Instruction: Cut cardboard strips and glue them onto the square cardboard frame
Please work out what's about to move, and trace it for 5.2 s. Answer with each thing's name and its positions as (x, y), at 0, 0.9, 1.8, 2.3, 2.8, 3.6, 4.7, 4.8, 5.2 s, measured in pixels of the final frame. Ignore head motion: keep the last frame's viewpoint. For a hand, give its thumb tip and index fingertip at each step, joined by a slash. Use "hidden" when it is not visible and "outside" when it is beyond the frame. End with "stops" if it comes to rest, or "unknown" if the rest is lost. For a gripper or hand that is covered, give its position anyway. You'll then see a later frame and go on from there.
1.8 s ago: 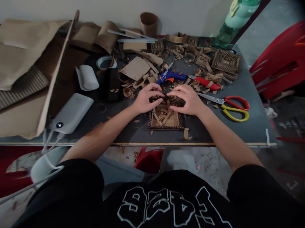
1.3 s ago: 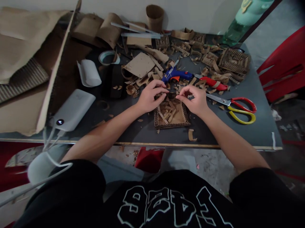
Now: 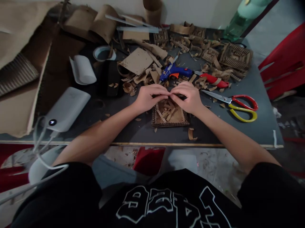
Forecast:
small cardboard strip: (170, 94) (170, 90) (167, 89) stops
left hand: (171, 97)/(171, 94) (169, 93)/(169, 90) (164, 88)/(167, 88) (164, 89)/(167, 89) (165, 89)/(166, 88) (164, 89)/(166, 88) (167, 91)/(168, 84) (168, 91)/(168, 85) (168, 89)/(158, 90)

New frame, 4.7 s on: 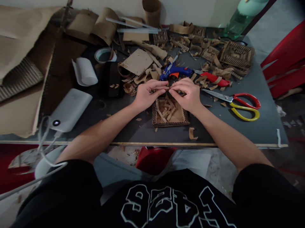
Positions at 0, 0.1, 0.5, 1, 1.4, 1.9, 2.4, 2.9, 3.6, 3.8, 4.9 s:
left hand: (167, 91)/(168, 84) (167, 91)/(168, 85) (167, 90)/(158, 91) (166, 92)/(167, 83) (165, 92)/(157, 90) (167, 93)/(149, 92) (165, 92)/(163, 87) (167, 93)/(160, 91) (171, 98)/(171, 91) (170, 96)/(169, 92) (169, 95)/(169, 92)

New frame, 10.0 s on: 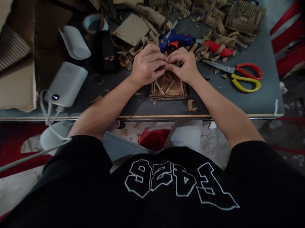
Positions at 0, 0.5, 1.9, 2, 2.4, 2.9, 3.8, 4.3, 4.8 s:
small cardboard strip: (167, 64) (169, 58) (167, 61) (167, 61) (162, 52) (161, 47) (166, 60) (165, 59) (165, 57)
blue hot glue gun: (173, 39) (173, 39) (173, 39) (173, 39) (172, 39) (207, 2) (194, 32) (193, 32) (189, 35)
left hand: (170, 70)/(168, 66) (167, 65)/(168, 61) (168, 64)/(167, 62) (168, 63)/(165, 61) (162, 54)/(159, 53) (160, 51)/(156, 50) (167, 64)/(164, 60) (167, 63)/(164, 61) (166, 61)/(162, 59)
right hand: (159, 68)/(168, 67) (164, 65)/(167, 62) (166, 62)/(170, 65) (174, 49)/(177, 56) (169, 52)/(179, 40) (187, 26)/(200, 10) (183, 39)/(188, 23) (182, 39)/(188, 25) (183, 46)/(185, 23)

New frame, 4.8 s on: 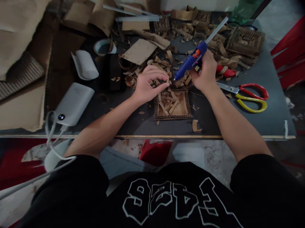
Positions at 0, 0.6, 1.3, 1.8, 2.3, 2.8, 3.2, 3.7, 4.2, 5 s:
small cardboard strip: (169, 82) (171, 89) (167, 79) (169, 81) (170, 85) (170, 83) stops
blue hot glue gun: (192, 61) (197, 53) (176, 66) (179, 64) stops
left hand: (170, 86)/(166, 82) (171, 94)/(169, 87) (170, 84)/(165, 79) (171, 90)/(168, 81) (170, 88)/(170, 85) (169, 85)/(169, 81) (170, 86)/(169, 83) (170, 84)/(169, 82) (169, 82)/(168, 79) (170, 86)/(166, 80)
right hand: (185, 70)/(188, 51) (184, 62)/(197, 41) (173, 70)/(177, 63) (170, 85)/(172, 88) (166, 87)/(171, 88) (167, 85)/(170, 87) (164, 87)/(169, 88) (164, 86)/(168, 86) (170, 83)/(169, 84) (166, 83)/(166, 81)

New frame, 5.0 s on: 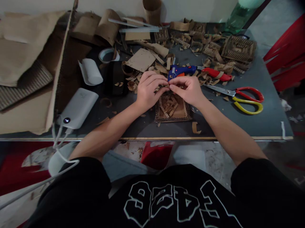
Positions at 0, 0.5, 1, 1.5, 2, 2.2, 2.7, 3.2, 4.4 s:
right hand: (166, 87)/(167, 86) (166, 90)/(170, 94) (168, 86)/(166, 84) (167, 87)/(167, 84) (167, 90)/(168, 86) (168, 91)/(169, 88) (168, 86)/(168, 86) (168, 86)/(171, 84) (166, 91)/(165, 84)

